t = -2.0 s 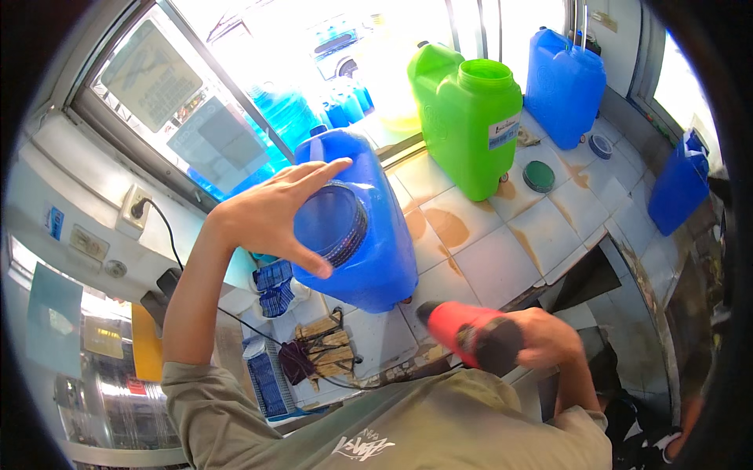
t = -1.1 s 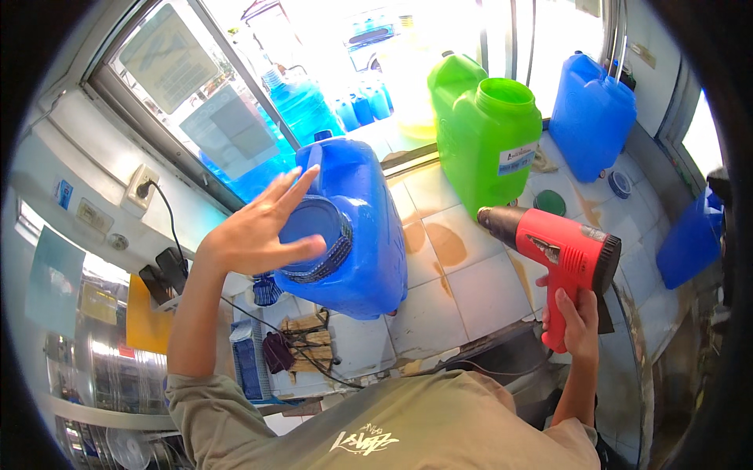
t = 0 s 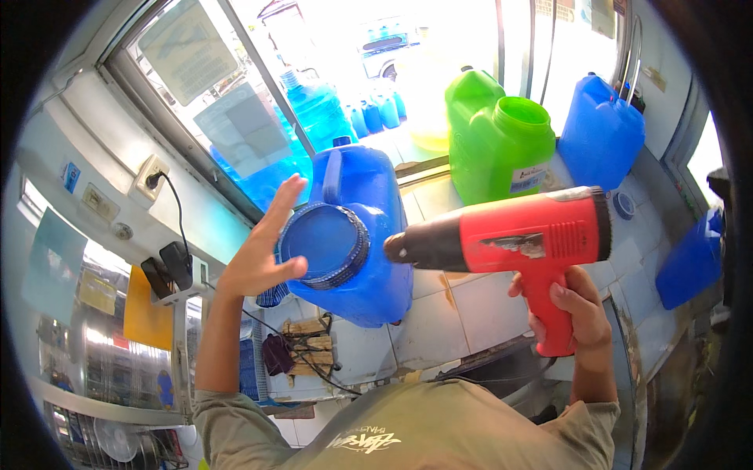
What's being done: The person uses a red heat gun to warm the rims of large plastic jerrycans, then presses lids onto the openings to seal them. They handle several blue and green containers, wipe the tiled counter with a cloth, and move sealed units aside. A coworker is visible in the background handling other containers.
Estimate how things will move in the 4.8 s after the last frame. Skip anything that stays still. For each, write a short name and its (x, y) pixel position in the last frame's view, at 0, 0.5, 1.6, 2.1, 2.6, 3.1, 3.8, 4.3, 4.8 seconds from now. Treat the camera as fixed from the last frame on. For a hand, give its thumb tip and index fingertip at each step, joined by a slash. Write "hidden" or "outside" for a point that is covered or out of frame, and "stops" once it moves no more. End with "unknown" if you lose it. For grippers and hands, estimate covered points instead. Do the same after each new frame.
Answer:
red heat gun: (520, 237) (524, 188) (345, 260) (529, 264) (533, 313) (515, 335) (487, 389) (325, 281) (306, 365)
left hand: (315, 271)/(300, 176) (322, 291)/(291, 201) (265, 273)/(246, 186) (279, 248)/(300, 208) (278, 247)/(310, 216) (248, 283)/(282, 232) (309, 341)/(298, 302) (344, 391)/(345, 384) (249, 366)/(245, 358)
right hand: (552, 283)/(524, 259) (593, 237)/(564, 200) (409, 398)/(427, 262) (559, 312)/(532, 287) (542, 356)/(521, 328) (521, 379)/(501, 347) (491, 441)/(510, 382) (357, 418)/(409, 302) (331, 394)/(321, 363)

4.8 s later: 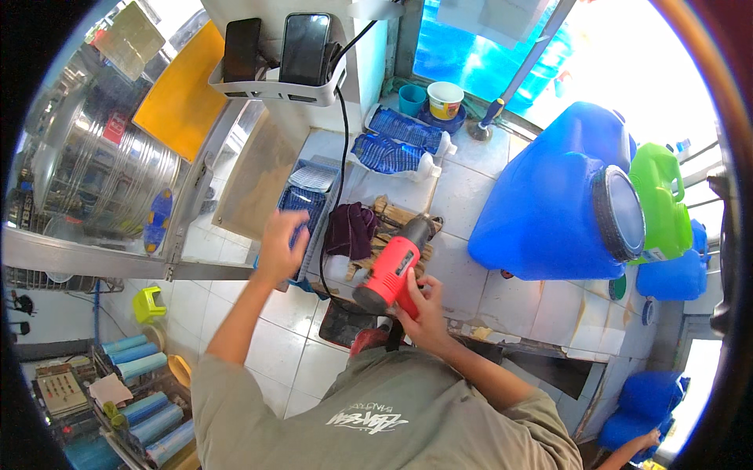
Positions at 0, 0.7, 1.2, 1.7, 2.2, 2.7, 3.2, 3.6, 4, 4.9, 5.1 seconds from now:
red heat gun: (394, 268) (399, 243) (399, 243) (399, 243) (399, 243) (392, 246) (387, 246) (404, 233) (444, 163) (572, 47) (582, 52)
small blue cap seal: hidden hidden (424, 123) (574, 332) (685, 169) (609, 113) (613, 113) (612, 114) (614, 115) stops
left hand: (309, 233)/(308, 220) (410, 133)/(410, 127) (426, 126)/(428, 124) (526, 350)/(558, 305) (332, 198)/(295, 192) (376, 270)/(339, 266) (380, 272)/(368, 267) (389, 266)/(377, 257) (410, 219)/(389, 201) (539, 87)/(518, 72) (550, 81)/(531, 72)
right hand: (398, 313)/(409, 273) (412, 323)/(421, 293) (466, 313)/(477, 291) (543, 345)/(556, 317) (660, 154)/(654, 147) (597, 96)/(586, 107) (598, 101)/(597, 111) (603, 108)/(587, 101) (590, 113)/(587, 115) (611, 129)/(590, 85) (616, 106)/(604, 68)

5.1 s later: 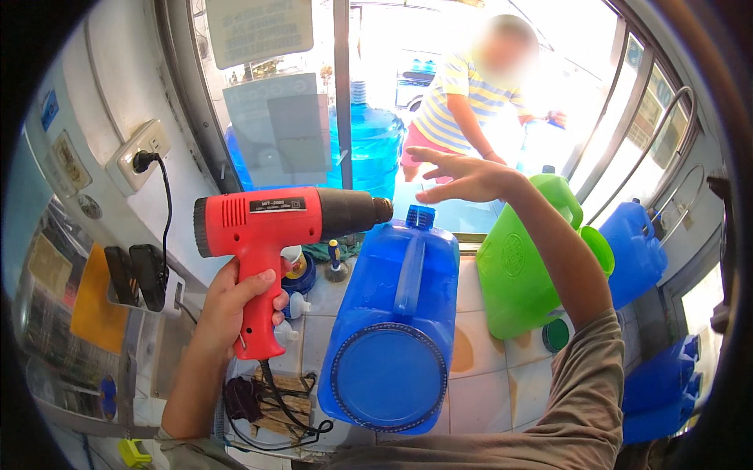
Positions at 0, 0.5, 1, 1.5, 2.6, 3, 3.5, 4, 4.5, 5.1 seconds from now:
red heat gun: (273, 221) (287, 211) (189, 298) (223, 407) (266, 405) stops
left hand: (269, 269)/(275, 251) (277, 251)/(286, 241) (186, 350)/(182, 319) (223, 441)/(217, 419) (261, 393)/(246, 371) (423, 422)/(456, 373) (387, 379)/(391, 321) (361, 407)/(423, 329) (356, 428)/(428, 310) (401, 409)/(391, 306)
right hand: (418, 200)/(411, 149) (427, 214)/(435, 155) (440, 147)/(414, 177) (408, 208)/(409, 202) (383, 174)/(383, 194) (514, 188)/(460, 157) (569, 353)/(520, 290) (518, 442)/(498, 387) (377, 420)/(450, 348) (352, 400)/(388, 326)

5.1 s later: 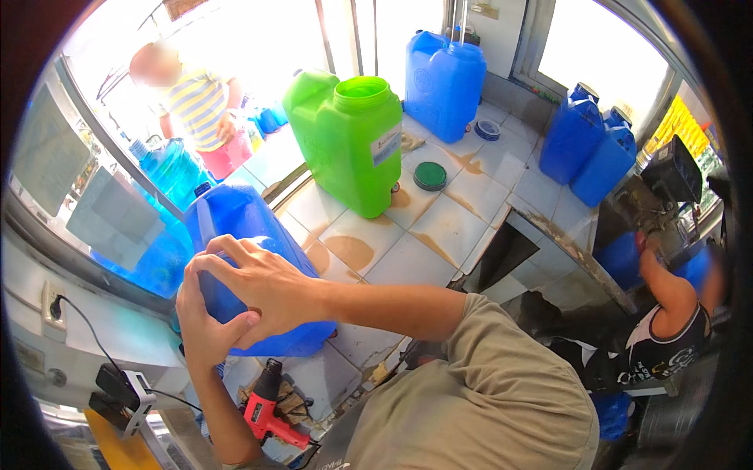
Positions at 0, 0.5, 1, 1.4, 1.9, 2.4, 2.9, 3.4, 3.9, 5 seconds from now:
blue jerrycan with lid: (256, 270) (256, 270) (256, 270) (256, 270) (247, 258) (218, 192) (197, 190) (175, 197) stops
left hand: (261, 312)/(207, 253) (230, 294)/(201, 247) (225, 281)/(210, 255) (192, 261)/(194, 245) (223, 198)/(227, 218) (167, 140)/(181, 149) (261, 358)/(264, 354) (278, 361)/(278, 358) (292, 373)/(290, 367) (380, 136)/(292, 103)
right hand: (243, 337)/(200, 263) (237, 336)/(204, 259) (243, 335)/(208, 262) (305, 366)/(339, 289) (283, 347)/(333, 295) (246, 235)/(268, 190) (218, 198)/(226, 170) (187, 209)/(208, 189) (298, 324)/(294, 308) (361, 124)/(366, 114)

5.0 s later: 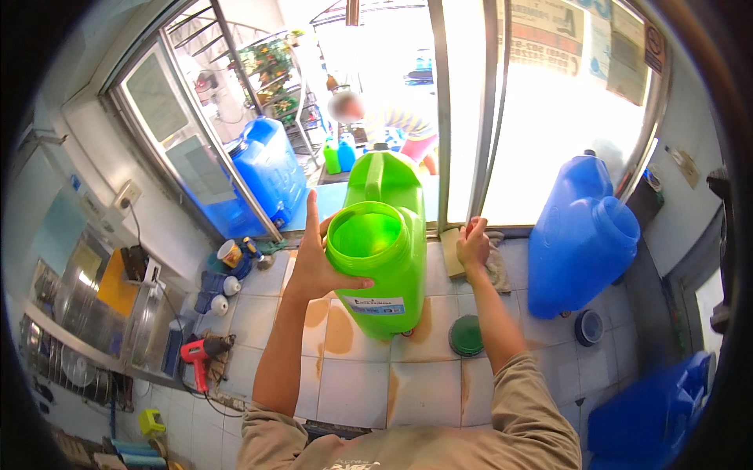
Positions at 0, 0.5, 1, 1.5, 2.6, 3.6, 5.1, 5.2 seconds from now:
beige wiping cloth: (495, 264) (495, 264) (513, 257) (324, 386) (280, 366) (321, 268) (326, 292) (320, 297)
left hand: (372, 282)/(310, 190) (355, 296)/(291, 215) (318, 391)/(313, 379) (338, 397)/(334, 373) (240, 375)/(225, 366) (233, 384)/(225, 377) (227, 382)/(223, 373) (227, 382)/(223, 373)
right hand: (460, 225)/(473, 219) (492, 279)/(495, 273) (524, 213)/(524, 205) (340, 369)/(319, 353) (272, 380)/(260, 368) (309, 253)/(312, 239) (302, 297)/(304, 278) (293, 307)/(295, 288)

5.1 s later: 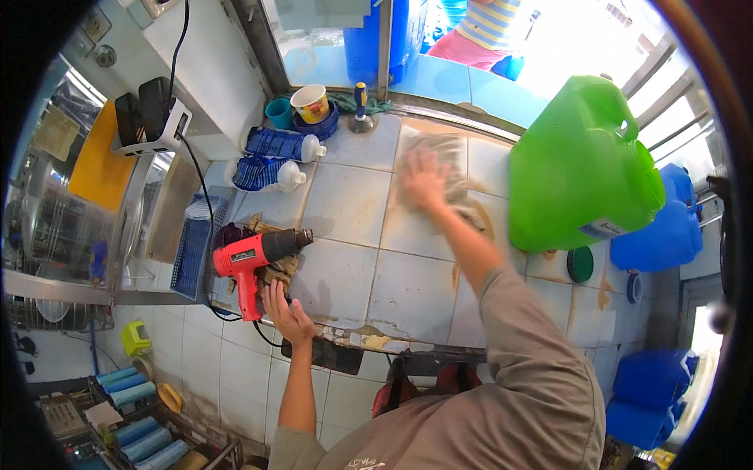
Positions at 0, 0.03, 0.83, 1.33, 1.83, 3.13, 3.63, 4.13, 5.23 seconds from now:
beige wiping cloth: (438, 179) (429, 183) (515, 296) (588, 404) (557, 432) (583, 425) (583, 424) (590, 414) hidden
left hand: (294, 299)/(279, 283) (294, 299)/(280, 283) (290, 291)/(280, 276) (509, 367)/(515, 352) (569, 428)/(575, 420) (641, 231)/(641, 225) (638, 259)/(636, 250) (569, 289)/(576, 275) (610, 302)/(615, 297)
right hand: (403, 179)/(409, 155) (390, 190)/(395, 165) (489, 311)/(496, 284) (587, 392)/(596, 391) (577, 433)/(572, 443) (581, 403)/(587, 402) (578, 402)/(587, 401) (594, 384)/(600, 384) (650, 259)/(645, 261)

